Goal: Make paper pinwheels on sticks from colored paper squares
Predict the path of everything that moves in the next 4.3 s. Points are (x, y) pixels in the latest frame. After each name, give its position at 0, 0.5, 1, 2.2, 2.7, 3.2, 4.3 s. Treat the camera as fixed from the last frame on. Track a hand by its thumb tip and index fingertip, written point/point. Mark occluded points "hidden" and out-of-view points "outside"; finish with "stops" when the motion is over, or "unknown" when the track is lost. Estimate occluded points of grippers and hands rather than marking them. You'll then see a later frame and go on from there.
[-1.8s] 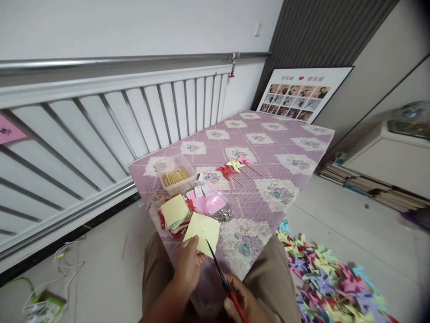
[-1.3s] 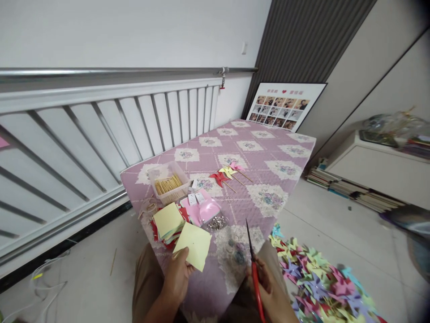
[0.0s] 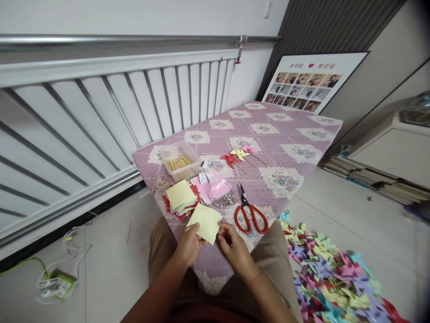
pale yellow paper square: (205, 223) (211, 225) (211, 223) (211, 223) (211, 223) (215, 234) (221, 225)
left hand: (201, 223)/(204, 222) (209, 224)/(210, 219) (210, 222)/(211, 215) unknown
right hand: (219, 236)/(217, 227) (220, 237)/(218, 233) (220, 236)/(218, 232) (220, 230)/(222, 238) (225, 229)/(226, 229) (223, 230)/(219, 232) (223, 226)/(219, 223)

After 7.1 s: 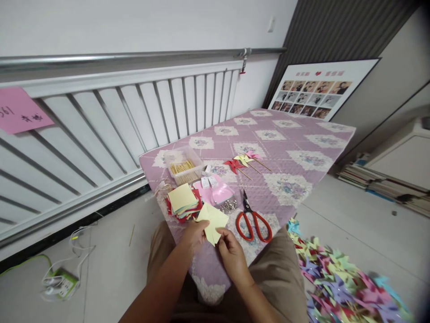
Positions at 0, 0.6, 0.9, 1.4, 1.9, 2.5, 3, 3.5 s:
right hand: (219, 238)/(217, 230) (218, 234)/(217, 238) (217, 230)/(218, 237) (216, 228)/(220, 239) (215, 227)/(220, 238) stops

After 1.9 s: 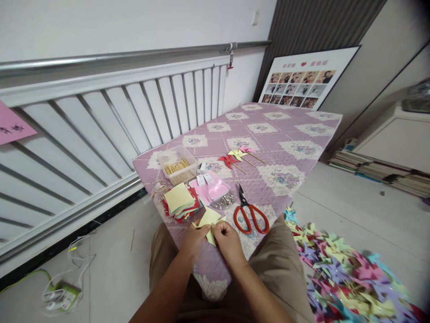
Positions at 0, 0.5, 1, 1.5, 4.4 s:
pale yellow paper square: (210, 222) (210, 222) (210, 222) (211, 223) (215, 242)
right hand: (212, 224)/(218, 235) (213, 223)/(218, 235) (213, 226)/(213, 233) (213, 225)/(215, 234) (221, 244)/(223, 252)

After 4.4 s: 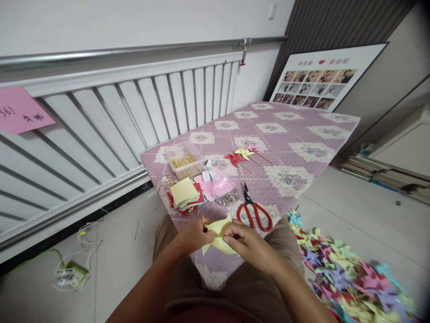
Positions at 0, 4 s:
right hand: (225, 237)/(226, 244) (232, 239)/(224, 233)

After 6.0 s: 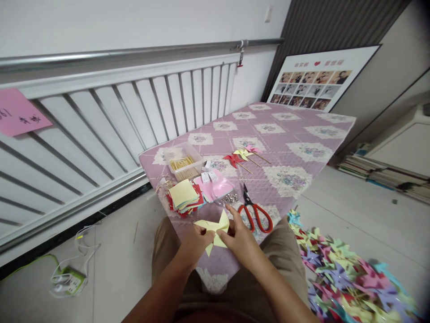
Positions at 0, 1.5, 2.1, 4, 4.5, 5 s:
pale yellow paper square: (215, 231) (214, 231) (208, 220) stops
small metal pin: hidden hidden hidden hidden (227, 192) (221, 220)
left hand: (216, 232)/(216, 237) (213, 234)/(216, 235) (207, 217)/(206, 222) stops
right hand: (219, 230)/(223, 206) (218, 231)/(217, 208) (233, 210)/(232, 211) unknown

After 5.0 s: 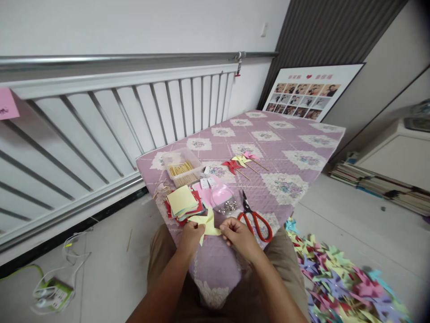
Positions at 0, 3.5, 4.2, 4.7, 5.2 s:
small metal pin: (221, 229) (207, 229) hidden hidden hidden
right hand: (220, 225)/(224, 230) (209, 228)/(211, 233) (209, 228)/(206, 228) stops

